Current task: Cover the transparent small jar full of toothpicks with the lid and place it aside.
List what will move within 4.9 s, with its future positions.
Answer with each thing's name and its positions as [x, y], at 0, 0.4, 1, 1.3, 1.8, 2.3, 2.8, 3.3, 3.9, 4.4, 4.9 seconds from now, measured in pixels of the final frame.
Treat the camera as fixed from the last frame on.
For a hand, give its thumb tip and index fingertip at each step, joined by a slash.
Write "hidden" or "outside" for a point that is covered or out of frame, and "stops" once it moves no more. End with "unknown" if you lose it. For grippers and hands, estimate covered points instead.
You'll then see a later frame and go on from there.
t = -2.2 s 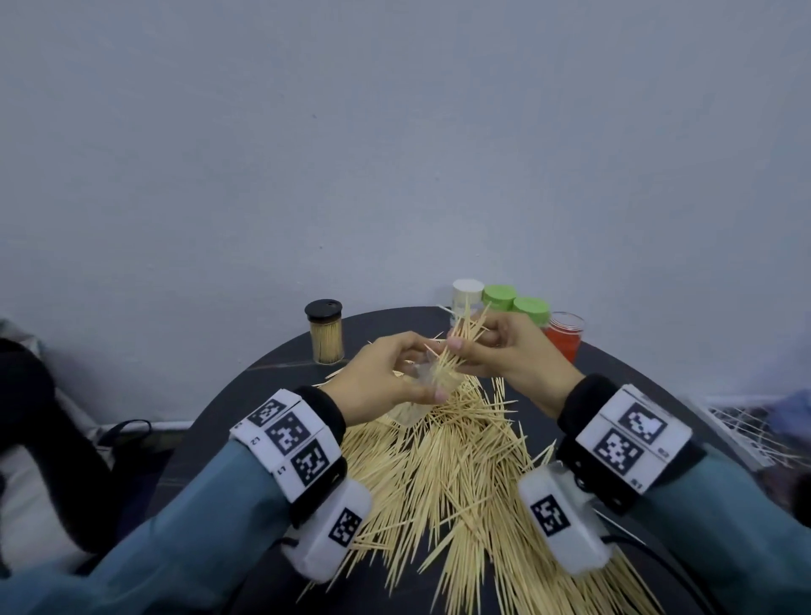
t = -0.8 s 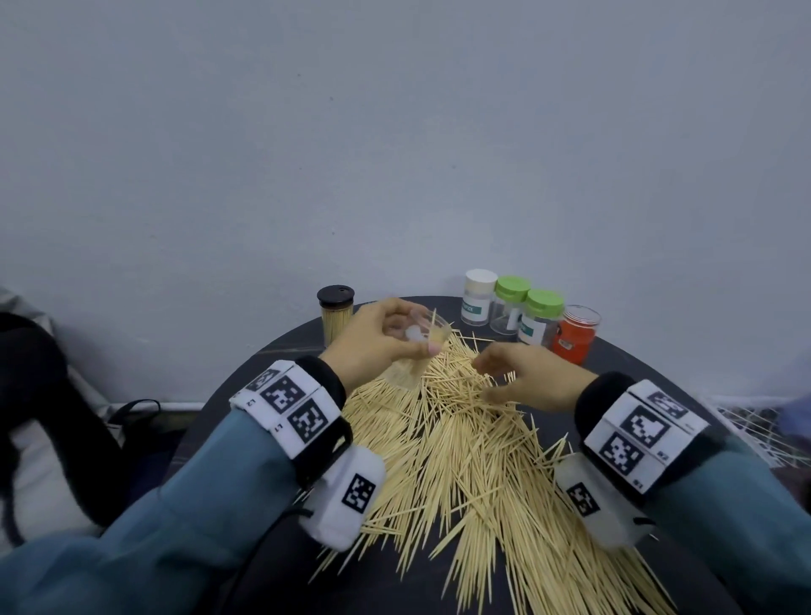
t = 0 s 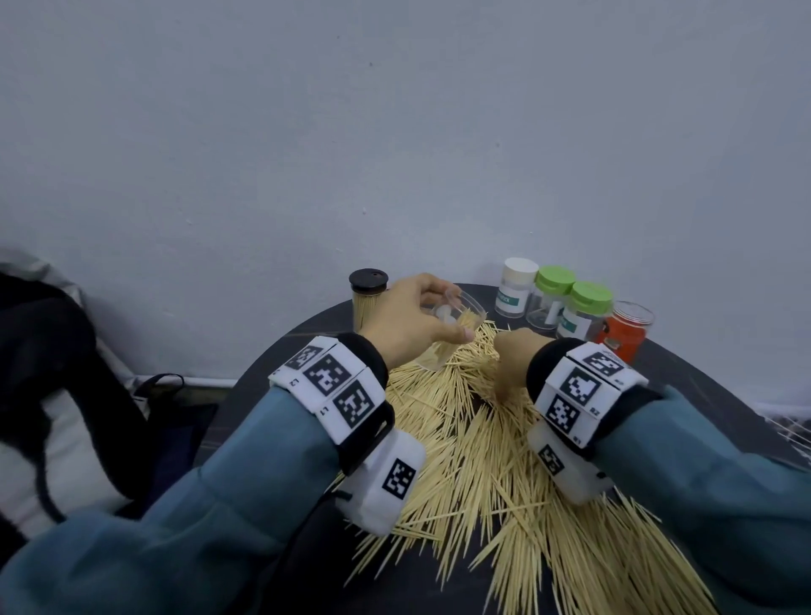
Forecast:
small transparent jar: [450, 330] [453, 332] [457, 337] [455, 344] [462, 362] [495, 384] [482, 366] [464, 359] [457, 346] [458, 350] [465, 358]
small bunch of toothpicks: hidden hidden [531, 386] [548, 391] [562, 387] [557, 303] hidden hidden hidden hidden hidden
bunch of toothpicks: hidden hidden hidden hidden hidden hidden hidden hidden [510, 367] [522, 363] [562, 325]
left hand: [479, 337]/[462, 292] [485, 338]/[466, 293] [486, 343]/[468, 297] [487, 350]/[472, 304] [496, 368]/[484, 321] [527, 387]/[520, 341] [511, 366]/[501, 321] [499, 361]/[485, 319] [490, 348]/[475, 308] [491, 351]/[476, 309] [498, 360]/[487, 317]
right hand: [488, 388]/[497, 356] [500, 386]/[508, 366] [515, 378]/[506, 373] [533, 390]/[515, 394] [536, 368]/[541, 383] [556, 280]/[536, 289] [536, 306]/[524, 307] unknown

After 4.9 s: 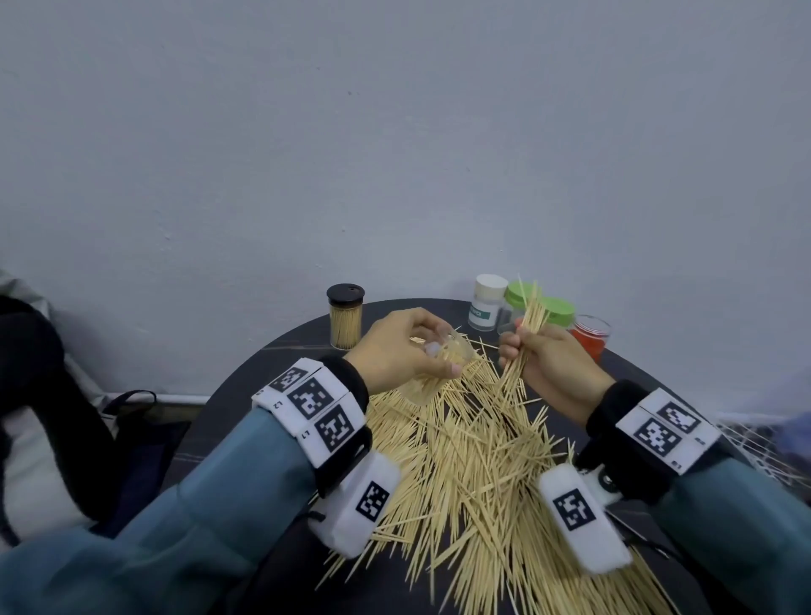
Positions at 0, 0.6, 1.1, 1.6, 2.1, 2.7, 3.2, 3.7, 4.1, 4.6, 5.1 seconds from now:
small transparent jar: [436, 368] [459, 386] [457, 386] [460, 384] [449, 371] [443, 364] [444, 364] [444, 364] [443, 362] [412, 319] [454, 388]
bunch of toothpicks: [526, 336] [542, 291] [503, 325] [479, 357] hidden hidden hidden hidden hidden hidden hidden
bunch of toothpicks: hidden hidden hidden hidden hidden hidden [503, 456] [496, 445] [498, 429] [502, 346] [545, 297]
left hand: [466, 368]/[456, 329] [486, 392]/[485, 344] [488, 380]/[484, 339] [487, 378]/[484, 334] [477, 365]/[471, 324] [470, 362]/[462, 319] [473, 363]/[463, 318] [474, 364]/[465, 317] [474, 359]/[462, 314] [440, 317]/[421, 277] [484, 394]/[482, 346]
right hand: [513, 328]/[514, 322] [535, 278]/[543, 272] [497, 311]/[483, 306] [499, 314]/[481, 332] [500, 318]/[478, 307] [494, 462]/[507, 421] [499, 473]/[466, 450] [489, 445]/[461, 428] [474, 409]/[466, 420] [493, 355]/[473, 357] [527, 282]/[535, 279]

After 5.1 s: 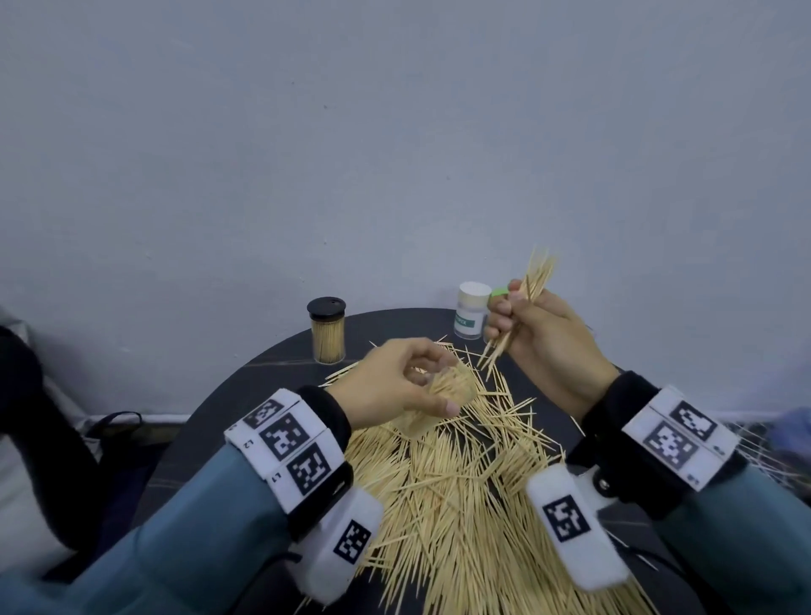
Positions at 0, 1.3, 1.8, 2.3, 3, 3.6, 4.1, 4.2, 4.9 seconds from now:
small transparent jar: [433, 401] [436, 401] [430, 398] [428, 391] [416, 379] [251, 372] [243, 372] [254, 370] [346, 380]
bunch of toothpicks: [521, 306] [455, 369] hidden hidden hidden hidden hidden hidden hidden
single toothpick: hidden hidden hidden hidden hidden [225, 570] [262, 612] outside hidden
left hand: [463, 406]/[462, 357] [464, 393]/[460, 350] [460, 390]/[450, 343] [457, 388]/[448, 341] [442, 379]/[417, 323] [276, 370]/[257, 313] [263, 370]/[247, 313] [274, 368]/[258, 312] [373, 389]/[350, 327]
right hand: [503, 291]/[509, 288] [452, 340]/[443, 334] [476, 322]/[466, 320] [472, 321]/[442, 313] [447, 336]/[430, 306] [303, 504]/[281, 487] outside outside outside

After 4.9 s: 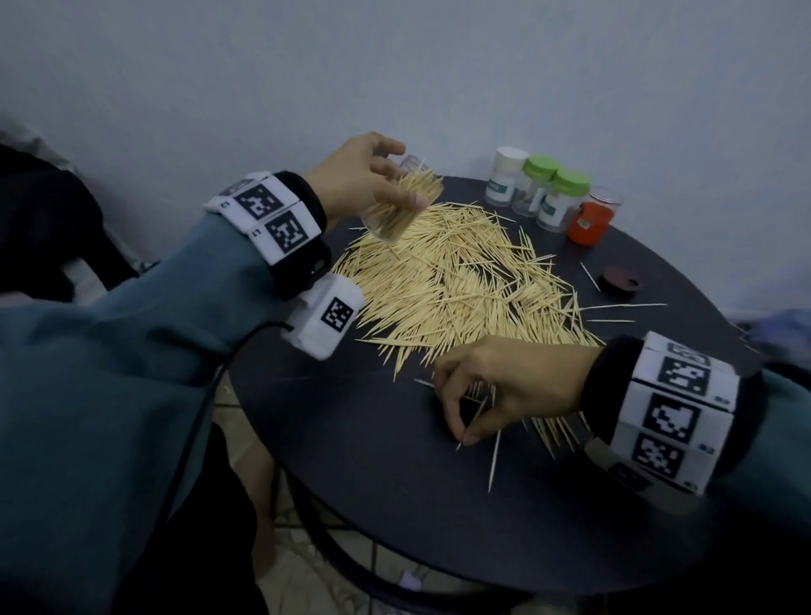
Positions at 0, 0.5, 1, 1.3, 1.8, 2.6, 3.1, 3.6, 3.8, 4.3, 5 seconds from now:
small transparent jar: [399, 203] [419, 207] [419, 207] [422, 201] [425, 197] [434, 198] [436, 168] [445, 182] [467, 214] [479, 231] [478, 223]
bunch of toothpicks: hidden hidden hidden hidden [466, 284] [467, 276] [485, 230] [528, 199] [544, 173] [565, 130] [512, 182]
left hand: [427, 204]/[403, 158] [449, 206]/[424, 160] [448, 209]/[429, 163] [449, 203]/[430, 156] [454, 194]/[430, 151] [463, 198]/[441, 155] [460, 166]/[435, 119] [471, 178]/[451, 142] [491, 213]/[489, 180] [505, 225]/[506, 194] [505, 217]/[502, 192]
right hand: [457, 442]/[451, 436] [495, 468]/[474, 455] [477, 352]/[473, 345] [478, 306]/[458, 267] [465, 297]/[436, 280] [459, 275]/[444, 265] [479, 225]/[490, 238] [510, 198]/[506, 206] [530, 164]/[522, 165] [551, 118]/[547, 115] [530, 131]/[498, 151]

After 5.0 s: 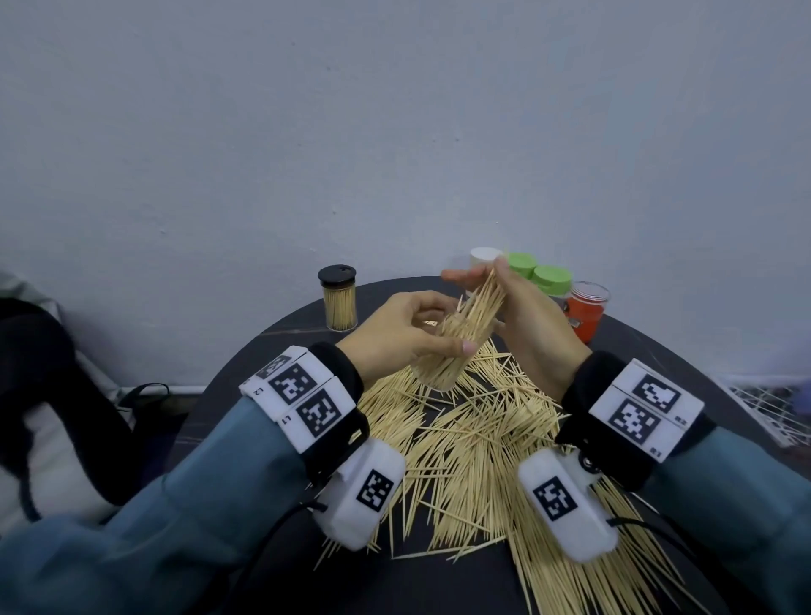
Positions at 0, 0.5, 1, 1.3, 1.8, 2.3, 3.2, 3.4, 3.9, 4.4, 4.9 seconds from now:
small transparent jar: [447, 353] [448, 350] [444, 346] [426, 331] [429, 335] [432, 337] [438, 350] [435, 353] [434, 346] [403, 309] [406, 302]
bunch of toothpicks: [476, 311] [469, 315] [456, 323] hidden hidden hidden hidden hidden hidden hidden hidden
left hand: [475, 347]/[471, 315] [473, 341]/[470, 311] [468, 336]/[463, 309] [457, 328]/[443, 285] [460, 349]/[453, 296] [460, 347]/[453, 298] [468, 363]/[467, 314] [469, 364]/[469, 318] [466, 353]/[463, 306] [431, 306]/[422, 265] [429, 299]/[419, 260]
right hand: [488, 258]/[456, 281] [484, 271]/[478, 274] [464, 281]/[430, 276] [456, 300]/[450, 290] [454, 316]/[456, 310] [458, 304]/[459, 288] [457, 320]/[460, 314] [452, 340]/[451, 333] [458, 316]/[462, 310] [443, 351]/[468, 327] [438, 359]/[464, 340]

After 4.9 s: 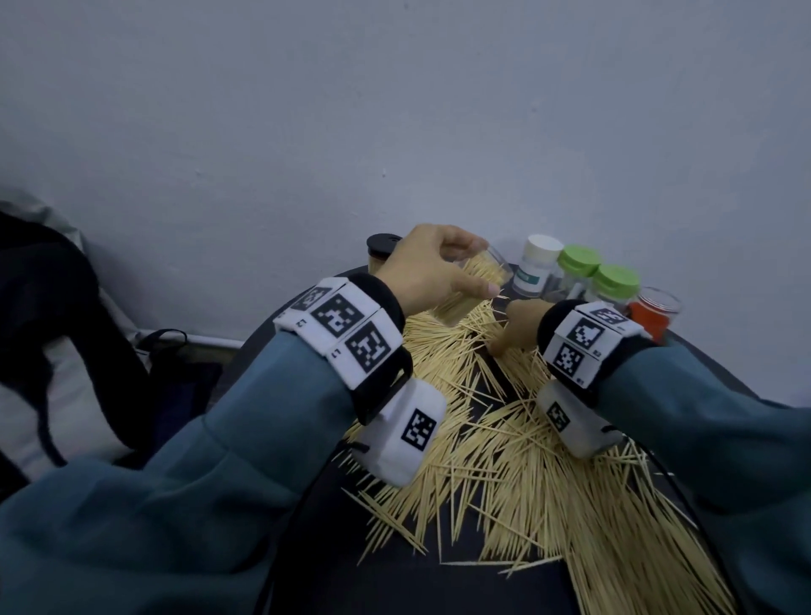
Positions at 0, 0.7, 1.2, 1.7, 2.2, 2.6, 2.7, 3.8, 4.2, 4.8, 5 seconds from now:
small transparent jar: [470, 287] [473, 296] [491, 320] [503, 345] [521, 362] [514, 351] [515, 350] [520, 360] [508, 347] [501, 329] [502, 327]
bunch of toothpicks: [504, 340] [531, 328] [561, 321] [595, 294] [591, 281] [557, 294] [561, 296] [556, 327] [527, 327] hidden hidden
left hand: [501, 288]/[490, 242] [510, 302]/[500, 252] [529, 327]/[520, 274] [541, 344]/[537, 298] [555, 356]/[546, 324] [550, 342]/[539, 311] [552, 342]/[538, 310] [552, 350]/[547, 323] [549, 337]/[534, 314] [537, 315]/[526, 298] [535, 314]/[523, 294]
right hand: [482, 350]/[509, 332] [514, 336]/[527, 358] [538, 317]/[544, 326] [574, 288]/[572, 290] [579, 262]/[568, 265] [538, 285]/[525, 277] [549, 270]/[530, 269] [572, 268]/[548, 291] [553, 278]/[510, 268] stops

